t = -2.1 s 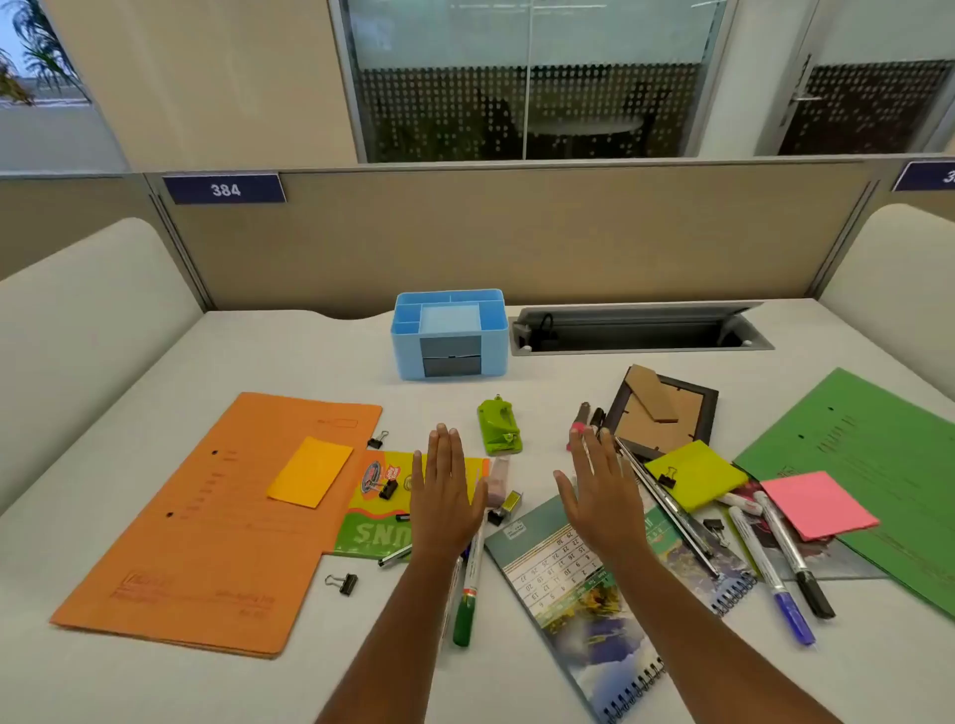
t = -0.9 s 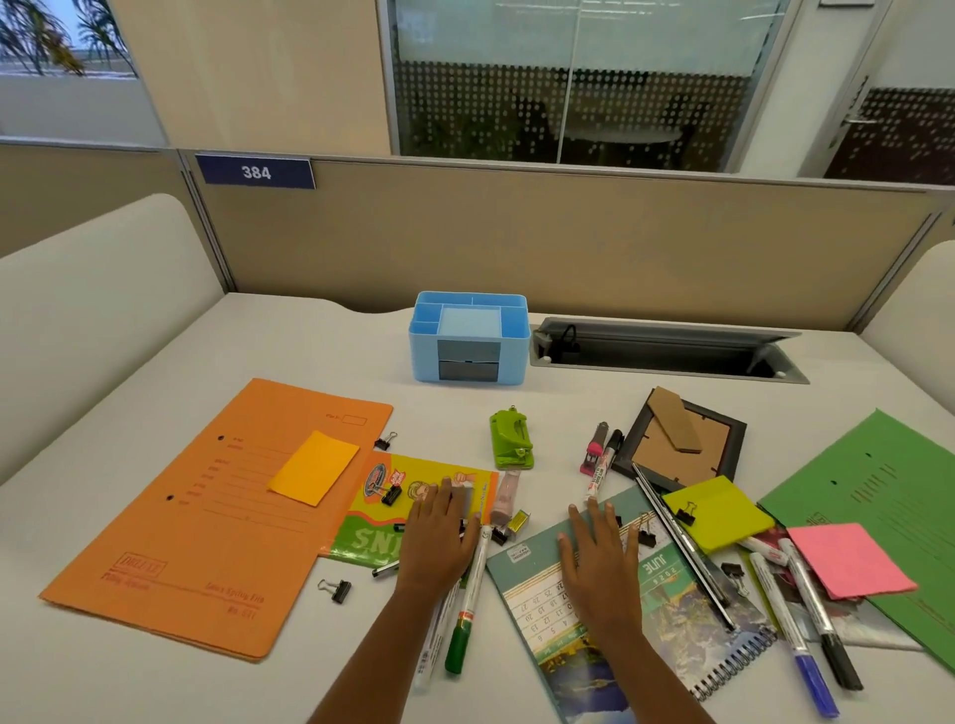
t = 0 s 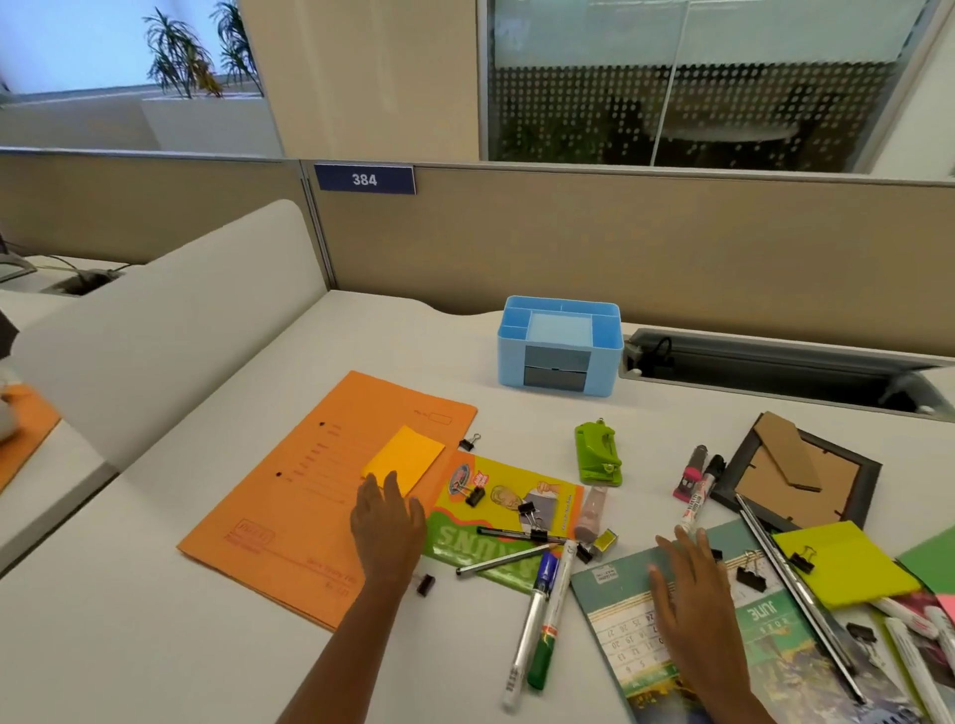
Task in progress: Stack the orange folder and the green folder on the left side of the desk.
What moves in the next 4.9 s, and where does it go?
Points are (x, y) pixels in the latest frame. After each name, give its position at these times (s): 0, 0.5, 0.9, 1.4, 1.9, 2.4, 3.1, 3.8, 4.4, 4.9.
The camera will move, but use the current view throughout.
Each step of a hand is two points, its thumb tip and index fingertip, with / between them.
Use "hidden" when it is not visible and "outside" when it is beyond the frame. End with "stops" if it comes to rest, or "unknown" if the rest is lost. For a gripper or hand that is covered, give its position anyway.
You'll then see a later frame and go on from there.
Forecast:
orange sticky note pad: (404, 458) (406, 458) (427, 421) (541, 494) (549, 490) stops
orange folder: (328, 493) (328, 493) (328, 493) (328, 493) (338, 498) (336, 495) (371, 330) (413, 363) (424, 363) (428, 361)
left hand: (416, 527)/(401, 505) (387, 476)/(363, 457) (409, 433)/(412, 432) (485, 493)/(489, 482) (355, 451)/(336, 413) (293, 440)/(283, 441) (267, 289)/(280, 292) (337, 421)/(337, 407) (345, 396)/(340, 389) (360, 397)/(341, 378)
right hand: (649, 559)/(653, 546) (533, 537)/(536, 519) (492, 524)/(495, 503) (552, 492)/(572, 474) (443, 516)/(449, 496) (370, 551)/(386, 552) (439, 434)/(448, 437) (468, 399)/(465, 397) (465, 411)/(478, 405) (470, 402)/(489, 390)

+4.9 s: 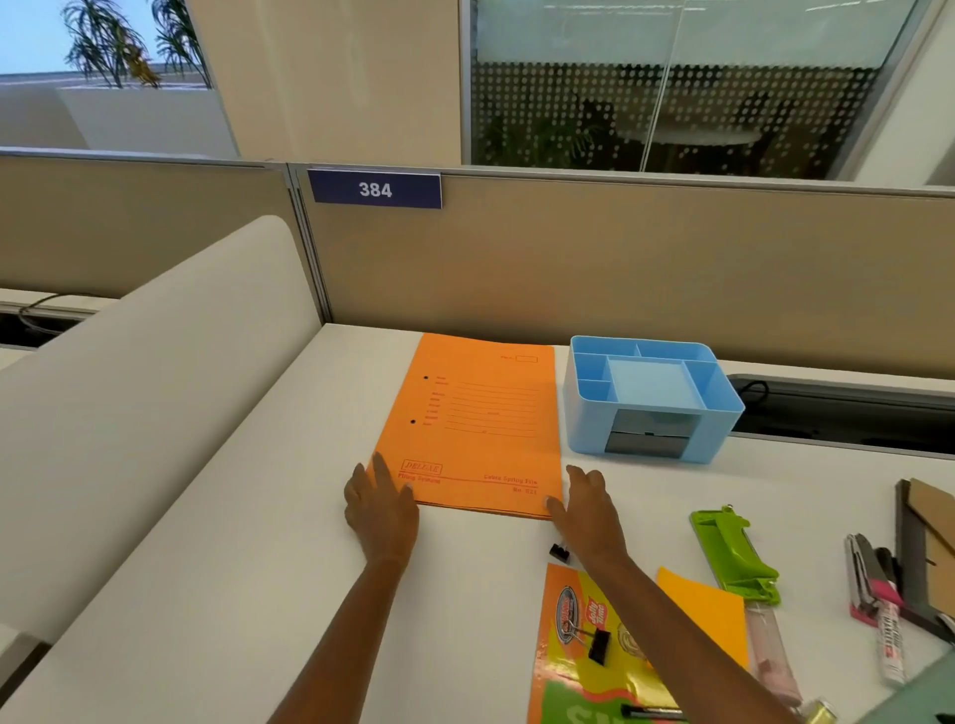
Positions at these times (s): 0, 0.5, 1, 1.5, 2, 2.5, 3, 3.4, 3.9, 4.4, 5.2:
green folder: hidden outside outside outside outside outside outside outside outside outside (667, 433)
left hand: (399, 485)/(368, 458) (636, 545)/(621, 509) outside outside outside outside outside outside outside/(953, 516) (887, 550)/(880, 530) (556, 499)/(555, 484)
right hand: (552, 487)/(569, 465) (812, 600)/(801, 565) outside outside outside outside outside outside outside outside (848, 510)/(836, 454)

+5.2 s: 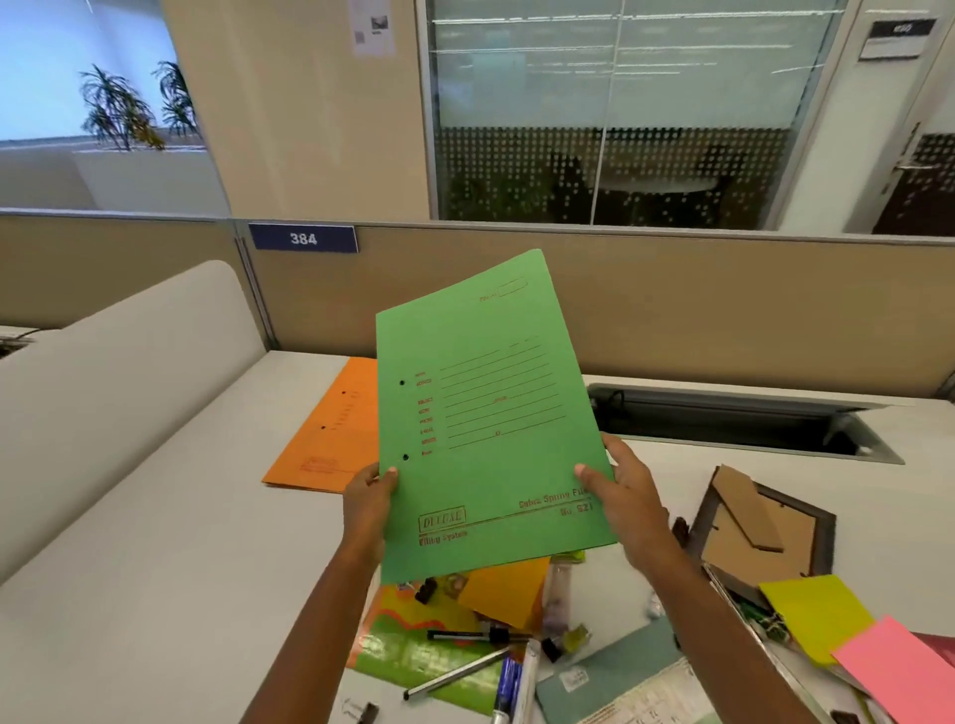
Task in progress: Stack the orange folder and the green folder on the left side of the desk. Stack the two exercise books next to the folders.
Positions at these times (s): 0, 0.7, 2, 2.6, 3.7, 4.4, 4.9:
orange sticky note pad: (504, 591) (504, 591) (504, 591) (504, 591) (504, 591) (531, 555) (514, 565)
green folder: (485, 421) (357, 418) (371, 424) stops
yellow and green exercise book: (433, 642) (433, 642) (433, 642) (433, 642) (439, 604) (424, 495) (400, 484)
left hand: (391, 471)/(399, 463) (263, 490)/(265, 484) (261, 489)/(273, 479) (309, 554)/(296, 531) (391, 586)/(388, 570) (375, 465)/(383, 449) (339, 424)/(346, 394)
right hand: (579, 466)/(579, 427) (417, 447)/(424, 432) (427, 492)/(433, 469) (442, 533)/(446, 520) (484, 566)/(485, 579) (495, 555)/(502, 559) (440, 510)/(452, 519)

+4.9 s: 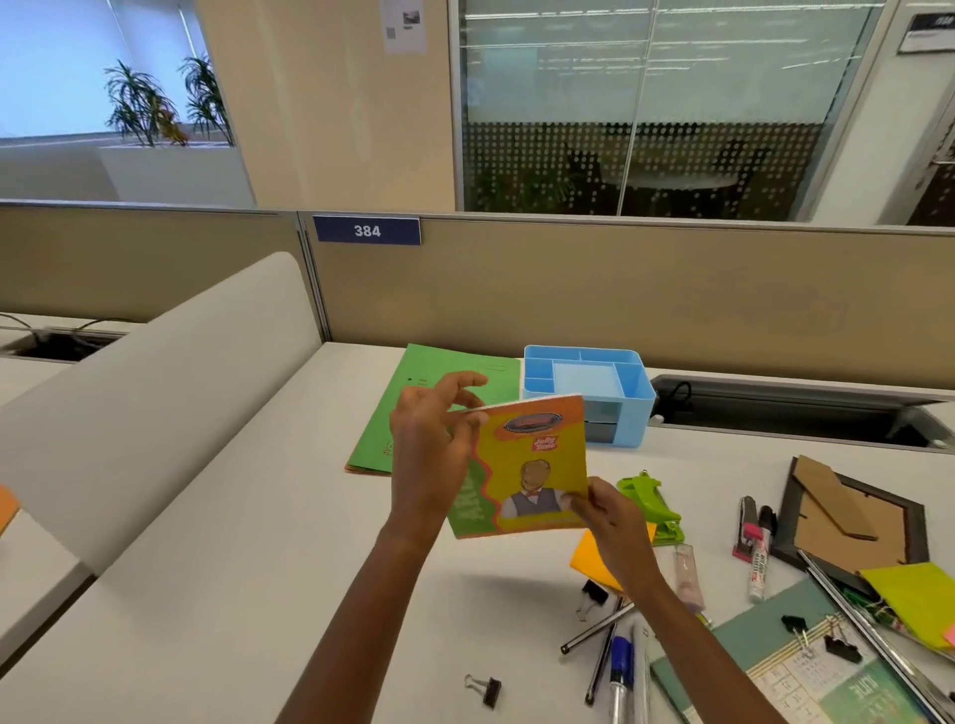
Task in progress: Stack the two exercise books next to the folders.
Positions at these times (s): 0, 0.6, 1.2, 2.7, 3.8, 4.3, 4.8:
yellow and green exercise book: (515, 467) (439, 557) (425, 559) (376, 543) stops
pink sticky note pad: outside outside outside outside outside (943, 614) (943, 618)
left hand: (473, 406)/(481, 377) (376, 546)/(380, 527) (369, 540)/(371, 520) (812, 644)/(809, 619) outside outside outside/(939, 575)
right hand: (562, 493)/(562, 502) (468, 575)/(466, 578) (438, 585)/(464, 546) (920, 667)/(889, 646) outside outside outside

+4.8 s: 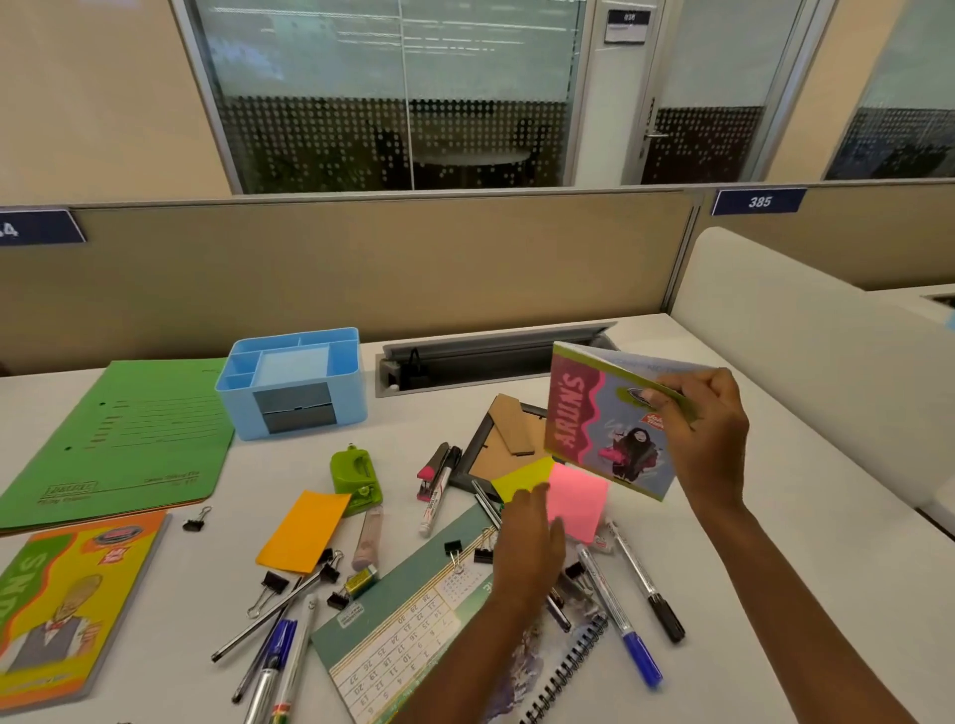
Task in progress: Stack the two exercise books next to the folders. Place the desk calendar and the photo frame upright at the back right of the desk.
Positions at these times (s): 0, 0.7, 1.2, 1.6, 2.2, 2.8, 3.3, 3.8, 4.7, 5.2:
pink and grey exercise book: (619, 419) (450, 426) (298, 475) (151, 543) (44, 615) (50, 611) (41, 611) stops
spiral desk calendar: (440, 627) (440, 627) (440, 627) (440, 627) (440, 627) (440, 627) (440, 627) (440, 627) (440, 627) (460, 637)
left hand: (557, 507)/(545, 472) (400, 442)/(398, 447) (245, 497)/(250, 491) (86, 568)/(108, 556) outside outside outside (233, 552)/(199, 513) (422, 569)/(420, 545) (423, 571)/(417, 546)
right hand: (653, 389)/(660, 383) (497, 386)/(523, 338) (378, 503)/(376, 482) (226, 573)/(244, 550) (85, 659)/(97, 650) (97, 650)/(115, 627) (105, 643)/(95, 634) (332, 536)/(315, 519) (487, 546)/(474, 552) (509, 536)/(494, 539)

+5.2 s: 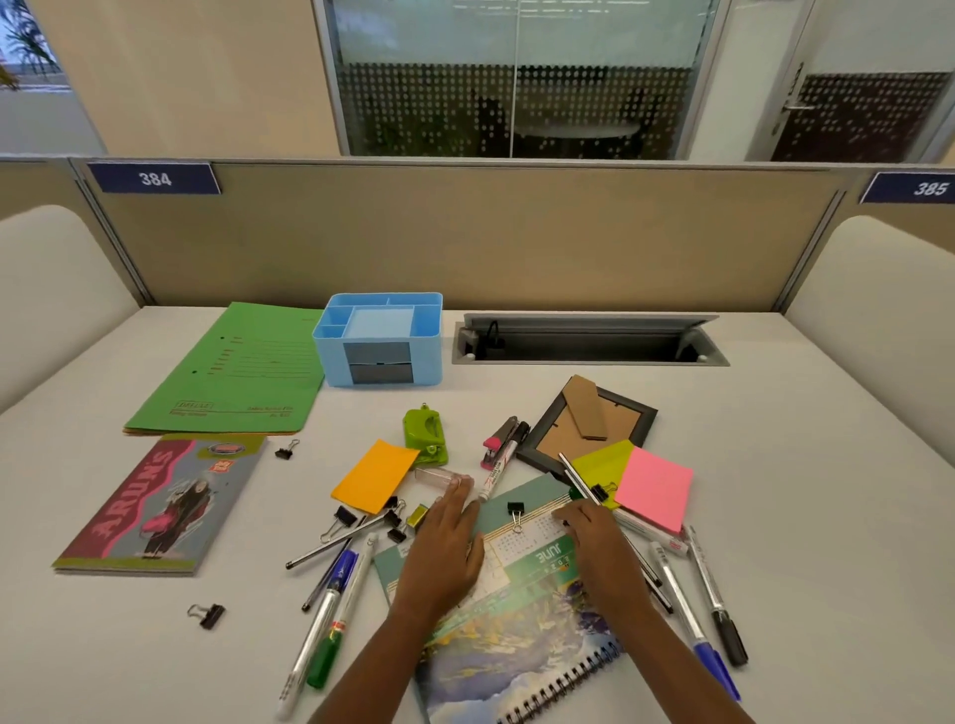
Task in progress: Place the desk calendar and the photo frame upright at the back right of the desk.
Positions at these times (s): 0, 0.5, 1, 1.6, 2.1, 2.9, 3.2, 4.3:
spiral desk calendar: (507, 605) (510, 598) (507, 596) (507, 581) (497, 513) (490, 396) (500, 391) (628, 372)
left hand: (479, 535)/(476, 511) (454, 582)/(462, 537) (435, 553)/(409, 519) (411, 541)/(391, 518) (375, 501)/(371, 494) (364, 348)/(390, 364) (437, 390)/(420, 381) (530, 367)/(528, 360)
right hand: (569, 518)/(553, 519) (606, 587)/(596, 563) (594, 523)/(600, 517) (589, 509)/(591, 507) (601, 436)/(588, 450) (608, 354)/(628, 350) (621, 343)/(640, 347) (694, 425)/(700, 406)

